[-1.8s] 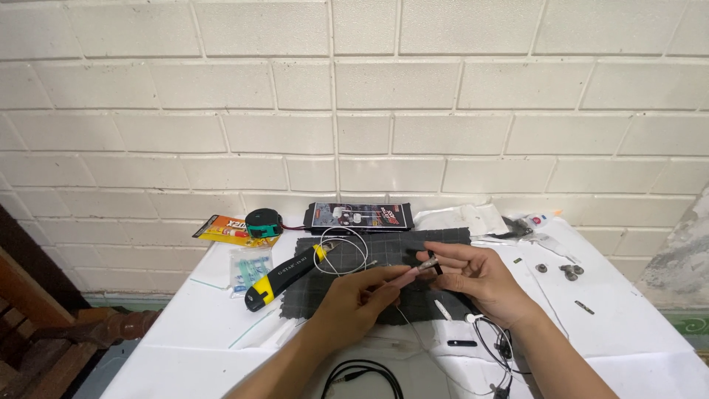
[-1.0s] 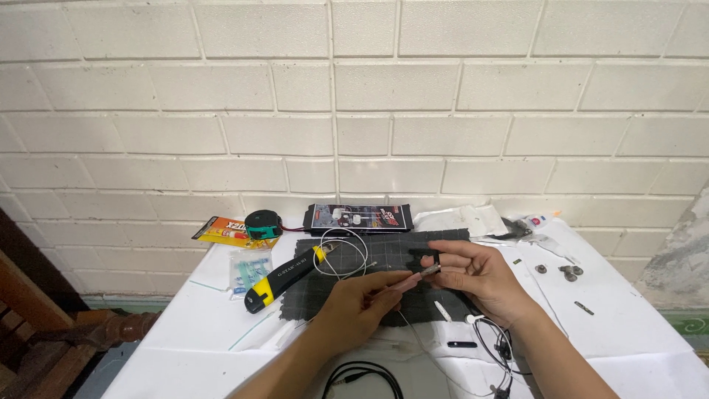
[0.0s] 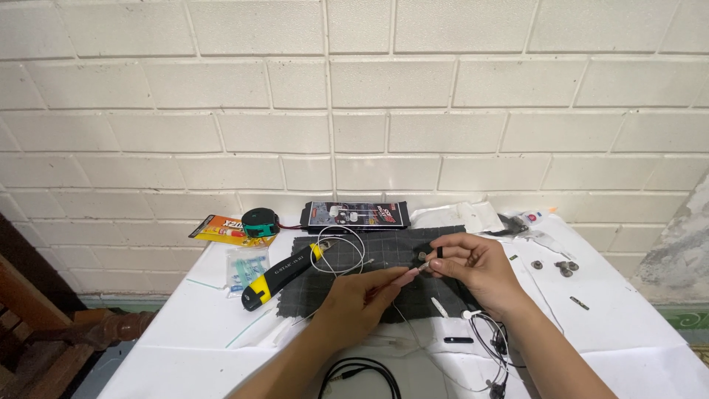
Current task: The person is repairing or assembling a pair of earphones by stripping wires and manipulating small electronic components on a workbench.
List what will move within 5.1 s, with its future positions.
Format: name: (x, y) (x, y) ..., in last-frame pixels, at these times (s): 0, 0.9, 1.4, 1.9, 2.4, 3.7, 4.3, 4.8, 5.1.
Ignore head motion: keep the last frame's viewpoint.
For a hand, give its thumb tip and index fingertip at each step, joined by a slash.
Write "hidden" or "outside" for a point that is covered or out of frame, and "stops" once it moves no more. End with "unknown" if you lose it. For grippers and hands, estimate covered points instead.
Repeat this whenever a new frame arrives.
small pink craft knife: (411, 274) (408, 268) (409, 268) (412, 271) (404, 267) (407, 275) (406, 278) (407, 289) (407, 291)
short strip of black tape: (440, 253) (435, 257) (430, 259) (431, 256) (426, 266) (427, 271) (423, 271) stops
left hand: (404, 282)/(416, 274) (391, 282)/(401, 267) (389, 283)/(402, 267) (390, 285)/(403, 270) (385, 281)/(396, 264) (386, 287)/(400, 273) (387, 288)/(400, 277) (390, 294)/(405, 287) (389, 296)/(404, 288)
right hand: (433, 264)/(430, 247) (431, 274)/(424, 239) (426, 275)/(421, 244) (430, 274)/(424, 237) (426, 283)/(416, 246) (428, 285)/(417, 262) (439, 281)/(415, 260) (434, 290)/(414, 263) (434, 290)/(413, 261)

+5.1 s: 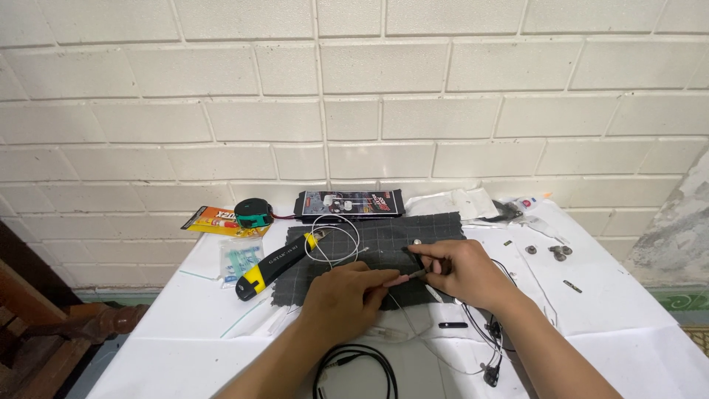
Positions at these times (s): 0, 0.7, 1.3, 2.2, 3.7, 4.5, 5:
small pink craft knife: (402, 279) (396, 264) (400, 278) (399, 274) stops
left hand: (385, 285)/(400, 276) (381, 275)/(392, 262) (382, 287)/(397, 277) (390, 280)/(395, 276) (382, 277)/(389, 267) stops
right hand: (430, 277)/(408, 249) (423, 277)/(408, 248) (429, 275)/(408, 248) (423, 268)/(411, 261) (426, 267)/(418, 267) stops

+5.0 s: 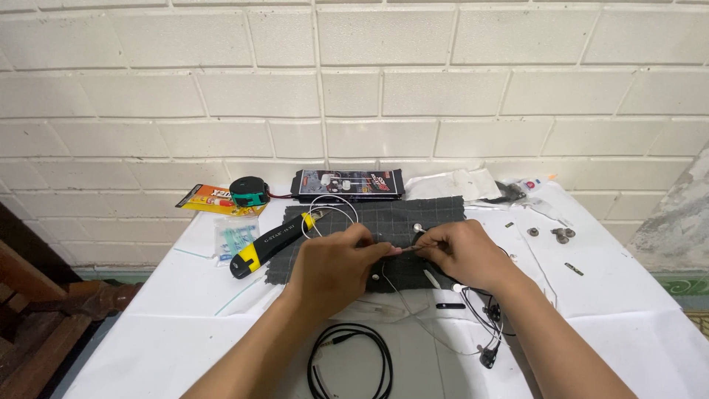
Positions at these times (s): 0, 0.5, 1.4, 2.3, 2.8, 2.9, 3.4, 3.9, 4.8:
small pink craft knife: (400, 250) (399, 257) (400, 241) (414, 257) (405, 251) (405, 253) (403, 254) (404, 257) (397, 242)
left hand: (372, 256)/(387, 252) (372, 263)/(390, 256) (373, 260)/(390, 245) (387, 278)/(406, 262) (386, 262)/(393, 256) (385, 263)/(395, 256) (388, 261)/(391, 257) (390, 261)/(391, 258) (381, 253)/(385, 247)
right hand: (426, 253)/(417, 252) (424, 259)/(420, 253) (426, 262)/(420, 234) stops

